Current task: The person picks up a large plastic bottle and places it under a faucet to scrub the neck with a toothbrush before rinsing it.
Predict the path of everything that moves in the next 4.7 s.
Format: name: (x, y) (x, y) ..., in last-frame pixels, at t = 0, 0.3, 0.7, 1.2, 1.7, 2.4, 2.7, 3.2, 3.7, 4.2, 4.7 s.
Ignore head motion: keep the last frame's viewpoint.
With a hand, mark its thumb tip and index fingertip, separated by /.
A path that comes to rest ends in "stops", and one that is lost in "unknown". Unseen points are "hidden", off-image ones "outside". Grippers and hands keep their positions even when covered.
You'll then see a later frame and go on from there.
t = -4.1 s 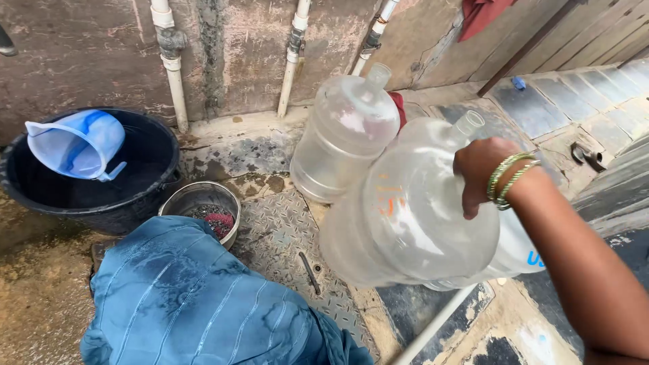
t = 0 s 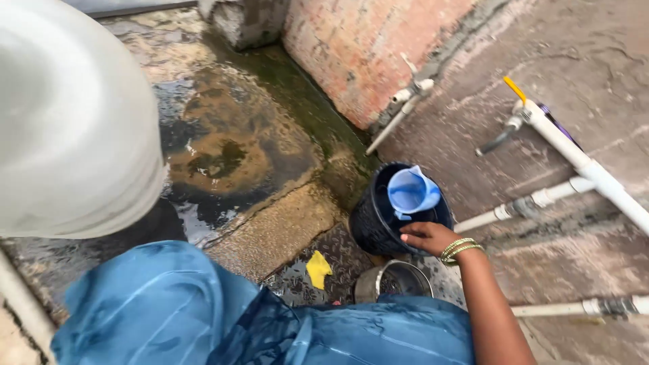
large translucent plastic water bottle: hidden hidden (347, 171) (366, 168) (370, 167) (368, 178) (366, 186) (360, 194) (356, 192) (334, 190) (335, 195)
purple and teal toothbrush: hidden hidden (410, 288) (440, 277) stops
handful of dark gravel: hidden hidden hidden hidden hidden (394, 284) (418, 290) (427, 298) (446, 159) (396, 115) (393, 117)
right hand: (405, 239)/(403, 233) (450, 266)/(444, 259) (404, 276)/(403, 273) (382, 296)/(379, 276) (378, 295)/(375, 279) (397, 264)/(395, 272) (423, 274)/(419, 279) (435, 285)/(432, 283) (458, 145)/(452, 146) (409, 97)/(400, 98) (403, 108)/(391, 105)

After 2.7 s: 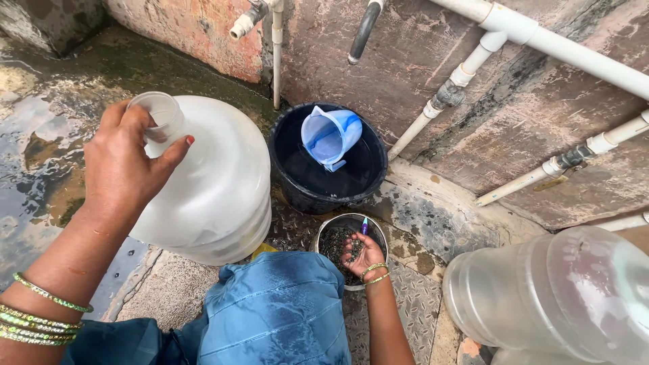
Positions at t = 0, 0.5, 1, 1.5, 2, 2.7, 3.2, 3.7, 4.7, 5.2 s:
large translucent plastic water bottle: (203, 180) (197, 193) (179, 196) (169, 200) (174, 204) (176, 193) (178, 182) (195, 167) (192, 174) (189, 184)
handful of dark gravel: (356, 249) (368, 254) (306, 110) (214, 79) (181, 86) hidden hidden hidden hidden hidden
left hand: (187, 142)/(149, 127) (187, 153)/(153, 141) (152, 105)/(169, 113) (128, 84)/(185, 88) (125, 84)/(188, 94) (146, 73)/(194, 87) (147, 80)/(166, 86) (156, 86)/(174, 88) (161, 82)/(176, 85) (165, 83)/(179, 84)
right hand: (356, 232)/(353, 238) (372, 237)/(368, 237) (312, 88)/(305, 92) (217, 51)/(207, 56) (186, 70)/(170, 72) (256, 60)/(255, 76) (338, 259)/(336, 251) (329, 276)/(331, 262) (361, 241)/(355, 243) (372, 248)/(364, 245)

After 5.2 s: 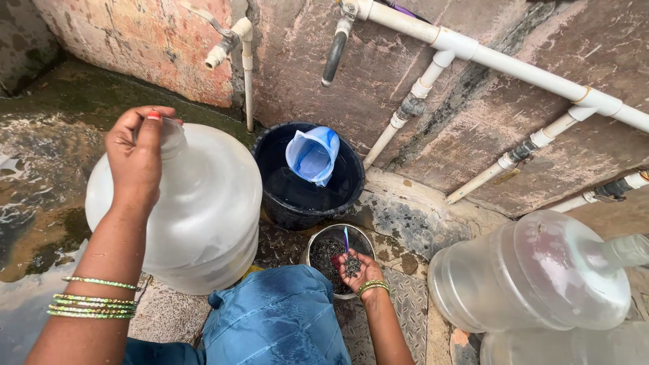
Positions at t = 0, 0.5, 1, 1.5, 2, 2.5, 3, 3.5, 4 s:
large translucent plastic water bottle: (182, 206) (174, 214) (175, 212) (170, 219) (164, 221) (167, 210) (171, 216) (134, 193) (116, 208)
purple and teal toothbrush: (346, 239) (346, 239) (346, 239) (346, 239) (346, 239) (346, 239) (347, 249) (357, 190) (97, 137)
handful of dark gravel: (352, 266) (349, 272) (327, 193) (184, 106) hidden hidden hidden hidden hidden
left hand: (153, 113)/(166, 113) (153, 116)/(168, 116) (157, 109)/(177, 114) (126, 113)/(182, 121) (120, 114)/(178, 115) (148, 107)/(179, 116) (187, 150)/(156, 125) (181, 169)/(157, 136) (160, 174)/(146, 142)
right hand: (358, 252)/(350, 250) (341, 252)/(344, 260) (335, 178)/(329, 177) (190, 75)/(175, 84) (170, 92)/(157, 108) (379, 166)/(370, 170) (338, 253)/(353, 250) (361, 182)/(379, 160) (105, 122)/(92, 77)

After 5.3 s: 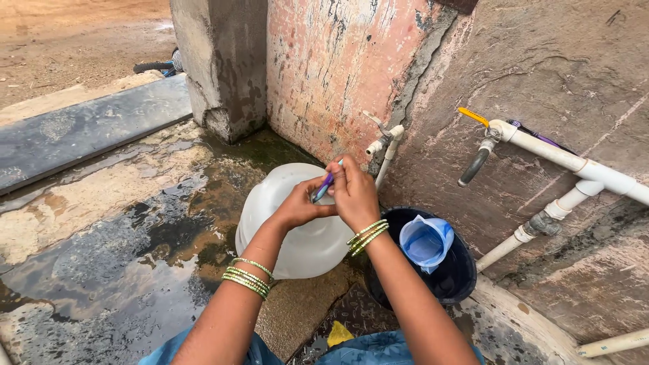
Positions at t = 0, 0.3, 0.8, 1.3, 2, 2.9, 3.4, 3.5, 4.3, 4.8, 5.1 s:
purple and teal toothbrush: (326, 185) (321, 190) (311, 196) (313, 200) (316, 202) (316, 195) (328, 183) (325, 188) (330, 189) (329, 190) (313, 201)
left hand: (338, 209)/(337, 184) (335, 209)/(334, 191) (326, 219)/(326, 205) (331, 223)/(330, 208) (333, 225)/(330, 209) (323, 210)/(314, 180) (333, 222)/(326, 203) (334, 222)/(327, 204) (335, 224)/(328, 207) (335, 223)/(328, 206) (331, 222)/(330, 200)
right hand: (332, 163)/(332, 171) (331, 169)/(331, 175) (314, 177)/(317, 183) (316, 186)/(318, 189) (324, 179)/(323, 187) (322, 183)/(322, 183) (338, 160)/(334, 168) (335, 165)/(332, 172) (336, 168)/(335, 175) (335, 171)/(331, 177) (316, 188)/(319, 190)

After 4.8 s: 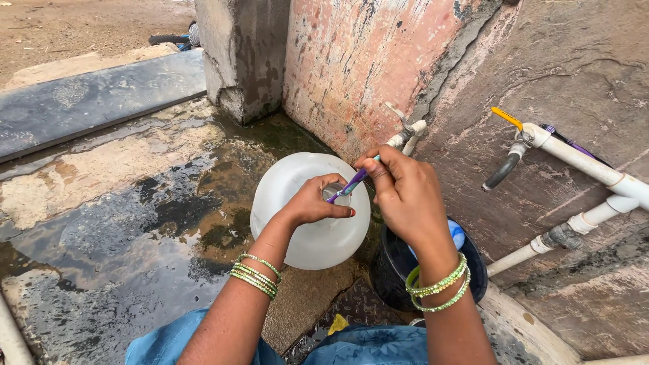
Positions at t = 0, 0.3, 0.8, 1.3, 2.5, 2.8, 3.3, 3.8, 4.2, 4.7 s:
purple and teal toothbrush: (353, 181) (332, 191) (339, 198) (339, 191) (353, 181) (341, 187) (345, 191) (342, 191) (331, 196) (324, 199)
left hand: (352, 216)/(346, 197) (347, 214)/(347, 191) (350, 218)/(351, 192) (350, 220)/(348, 197) (350, 230)/(341, 199) (351, 225)/(345, 192) (345, 222)/(339, 198) (344, 224)/(342, 192) (339, 213)/(327, 175) (337, 226)/(338, 190)
right hand: (362, 162)/(356, 169) (337, 178)/(338, 181) (337, 187)/(340, 190) (340, 180)/(342, 186) (367, 152)/(359, 163) (348, 170)/(348, 176) (349, 183)/(346, 186) (347, 176)/(346, 179) (331, 184)/(333, 184) (321, 182)/(326, 188)

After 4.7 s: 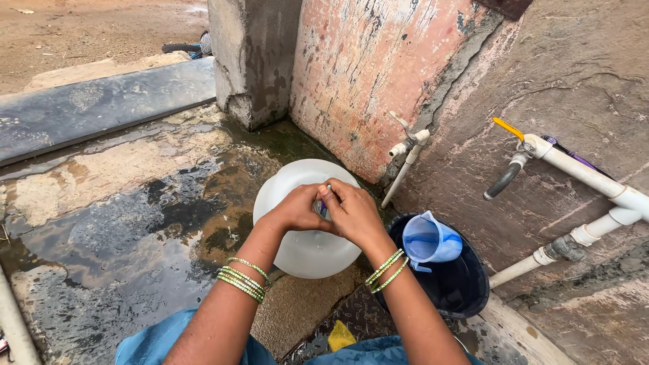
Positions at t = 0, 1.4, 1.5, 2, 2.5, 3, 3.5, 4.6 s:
purple and teal toothbrush: (323, 205) (330, 202) (326, 207) (330, 196) (331, 208) (333, 203) (340, 196) (344, 195)
right hand: (321, 188)/(326, 194) (331, 182)/(334, 188) (325, 189)/(327, 193) (334, 177)/(333, 188) (329, 195)/(331, 205) (330, 192)/(335, 195) (344, 176)/(345, 187) (350, 177)/(349, 185)

